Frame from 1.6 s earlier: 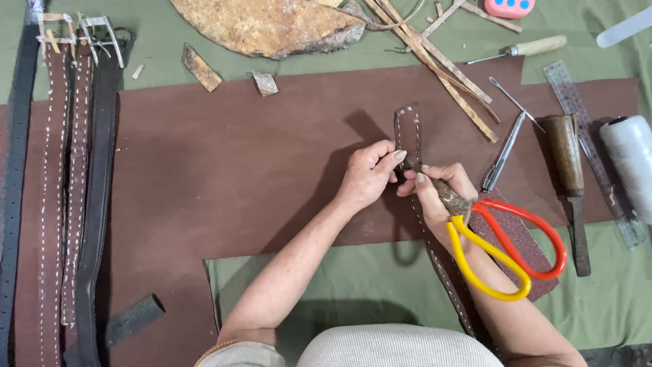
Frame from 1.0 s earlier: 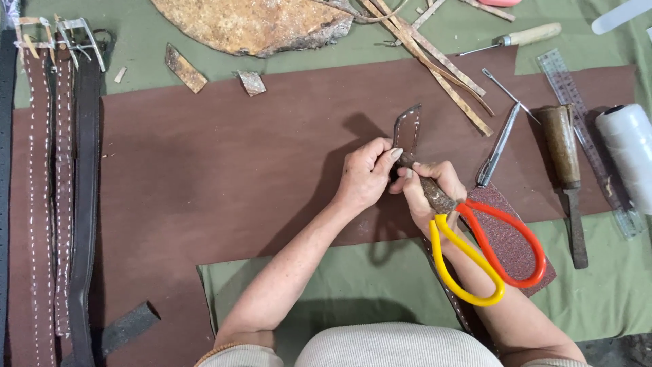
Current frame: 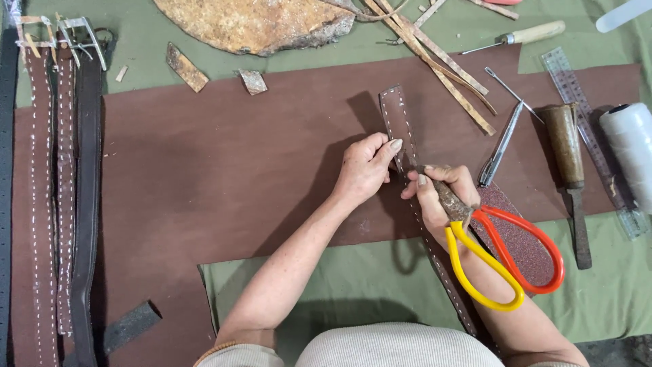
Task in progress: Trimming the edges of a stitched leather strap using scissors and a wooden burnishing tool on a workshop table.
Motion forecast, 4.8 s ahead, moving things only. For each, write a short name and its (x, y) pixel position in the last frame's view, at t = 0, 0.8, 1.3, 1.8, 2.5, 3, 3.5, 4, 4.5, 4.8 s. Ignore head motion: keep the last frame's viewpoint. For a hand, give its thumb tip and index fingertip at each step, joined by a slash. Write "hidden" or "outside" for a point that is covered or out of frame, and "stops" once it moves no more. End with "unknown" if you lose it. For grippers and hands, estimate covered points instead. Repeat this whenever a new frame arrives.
stitched brown leather strap: (423, 216) (426, 225) (424, 228) (418, 236) (419, 237) (419, 234) (424, 221) stops
scissors with red and yellow handles: (464, 216) (586, 166) (535, 153) (524, 153) stops
long chisel with dark wooden handle: (573, 181) (573, 181) (573, 181) (573, 181) (632, 186) outside (639, 231) (577, 207) (563, 209) (564, 248)
left hand: (394, 145)/(396, 156) (397, 143)/(380, 161) (398, 144)/(383, 161) (387, 154)/(379, 163) (385, 159)/(357, 126) (384, 160)/(356, 125) (376, 156)/(369, 128) (379, 160)/(378, 137) stops
right hand: (420, 176)/(424, 173) (526, 176)/(524, 187) (512, 165)/(529, 163) (601, 192)/(613, 183) (589, 184)/(607, 171) outside (569, 208)/(589, 192) (603, 195)/(620, 170) (591, 184)/(638, 167) (561, 249)/(575, 207)

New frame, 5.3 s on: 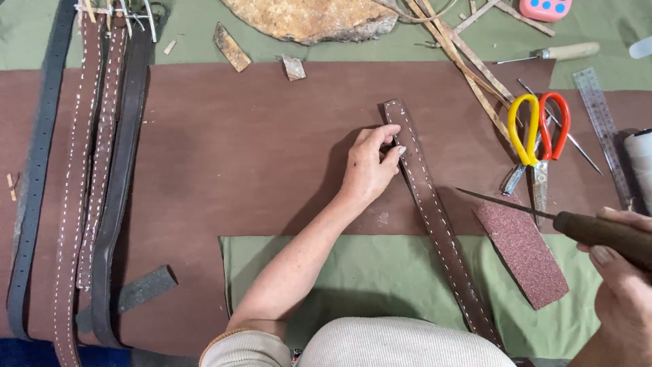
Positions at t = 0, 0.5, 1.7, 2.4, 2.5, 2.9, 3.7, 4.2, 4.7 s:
long chisel with dark wooden handle: (576, 225) (552, 186) (533, 183) (535, 161) (532, 154) (533, 118) (533, 116) (533, 122) (513, 112)
left hand: (399, 149)/(400, 131) (399, 151)/(403, 131) (399, 151)/(404, 133) (399, 150)/(403, 131) (400, 150)/(404, 132) (397, 144)/(401, 129) (504, 147)/(522, 87) (485, 147)/(496, 117) (519, 133)/(486, 122)
right hand: (596, 251)/(616, 213) (570, 221)/(600, 182) (557, 214)/(579, 180) (561, 181)/(580, 145) (562, 174)/(575, 135) (548, 136)/(554, 96) (529, 143)/(538, 103) (525, 145)/(530, 112) (616, 88)/(612, 82)

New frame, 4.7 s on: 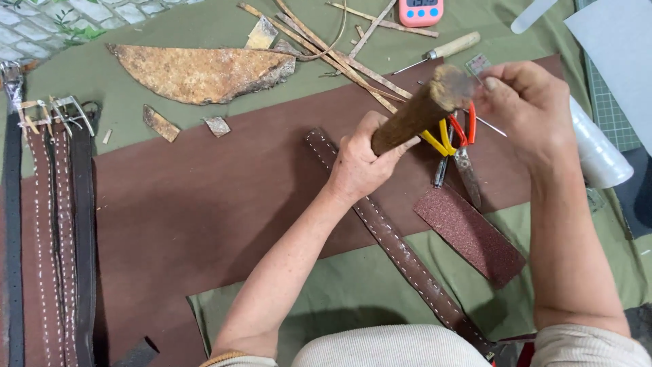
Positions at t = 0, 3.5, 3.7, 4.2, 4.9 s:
long chisel with dark wooden handle: (399, 127) (381, 133) (383, 131) (382, 134) (419, 153)
short awl with thick pale wooden handle: hidden hidden outside (474, 89) (481, 104)
left hand: (413, 143)/(383, 141) (394, 147)/(370, 146) (399, 147)/(371, 146) (398, 150)/(370, 149) (325, 172)/(322, 164)

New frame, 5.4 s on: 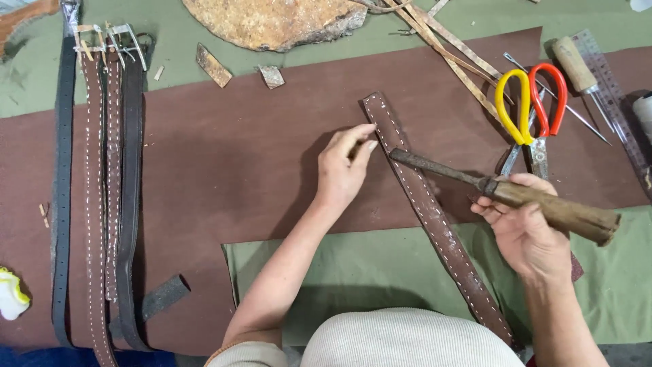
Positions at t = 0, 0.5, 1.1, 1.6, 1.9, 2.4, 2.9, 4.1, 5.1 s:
long chisel with dark wooden handle: (509, 194) (531, 210) (498, 221) (491, 218) (487, 220) (474, 207) (437, 186) (443, 221) (440, 152)
left hand: (371, 143)/(371, 128) (381, 132)/(382, 127) (378, 131)/(378, 126) (378, 132)/(377, 126) (378, 132)/(379, 127) (456, 238)/(459, 146) (453, 211)/(427, 184) (512, 232)/(503, 226) (451, 160)/(453, 146)
right hand: (525, 209)/(517, 180) (527, 227)/(551, 203) (482, 235)/(501, 219) (477, 232)/(494, 216) (471, 235)/(485, 220) (463, 215)/(460, 206) (523, 208)/(519, 190) (452, 193)/(462, 157) (556, 155)/(560, 149)

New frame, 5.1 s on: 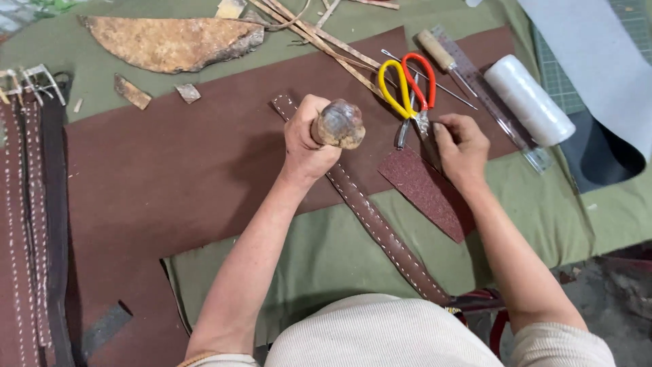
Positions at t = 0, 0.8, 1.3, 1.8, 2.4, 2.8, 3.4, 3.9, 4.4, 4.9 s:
long chisel with dark wooden handle: (328, 127) (315, 124) (303, 122) (299, 135) (323, 170) (323, 190) (354, 194) (356, 131) (354, 121) (354, 121)
short awl with thick pale wooden handle: (448, 64) (446, 36) (339, 89) (509, 20) (437, 106) stops
left hand: (341, 134)/(334, 119) (344, 131)/(331, 119) (344, 126)/(330, 115) (338, 125)/(323, 127) (362, 159)/(358, 148) (339, 175)/(346, 146) (281, 133)/(286, 130) (303, 129)/(289, 126) (301, 143)/(300, 151) (297, 142)/(282, 125)
right hand: (441, 127)/(442, 120) (440, 54)/(451, 37) (323, 16)/outside (497, 66)/(497, 52) (394, 133)/(366, 125) (382, 187)/(355, 156) (396, 220)/(378, 177) (371, 168)/(373, 130) (432, 146)/(437, 136) (424, 131)/(426, 113)

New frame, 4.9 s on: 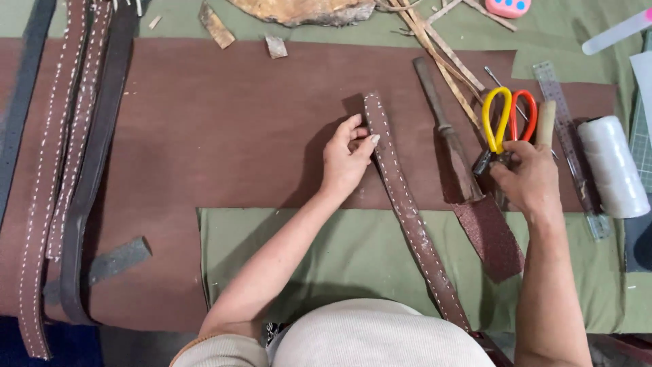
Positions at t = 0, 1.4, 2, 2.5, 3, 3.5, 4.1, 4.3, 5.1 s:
scissors with red and yellow handles: (506, 151) (591, 239) (572, 243) (501, 223) (417, 251) (410, 235) (430, 220) (426, 222) (422, 254)
strip of reddish sandpaper: (490, 238) (473, 248) (482, 244) (474, 242) (510, 215) stops
silver metal pen: (483, 161) (483, 161) (496, 147) (500, 140) stops
left hand: (374, 139)/(362, 118) (450, 235)/(474, 209) (479, 208)/(486, 216) (463, 246)/(464, 222) (397, 253)/(409, 238) (396, 225)/(410, 221) (366, 163)/(362, 155) (373, 154)/(369, 150) (372, 168)/(364, 183)
right hand: (498, 166)/(505, 149) (573, 249)/(589, 234) (559, 250)/(578, 231) (489, 236)/(505, 219) (477, 223)/(458, 225) (424, 250)/(408, 241) (418, 256)/(420, 256) (415, 254)/(413, 254) (471, 276)/(395, 258)

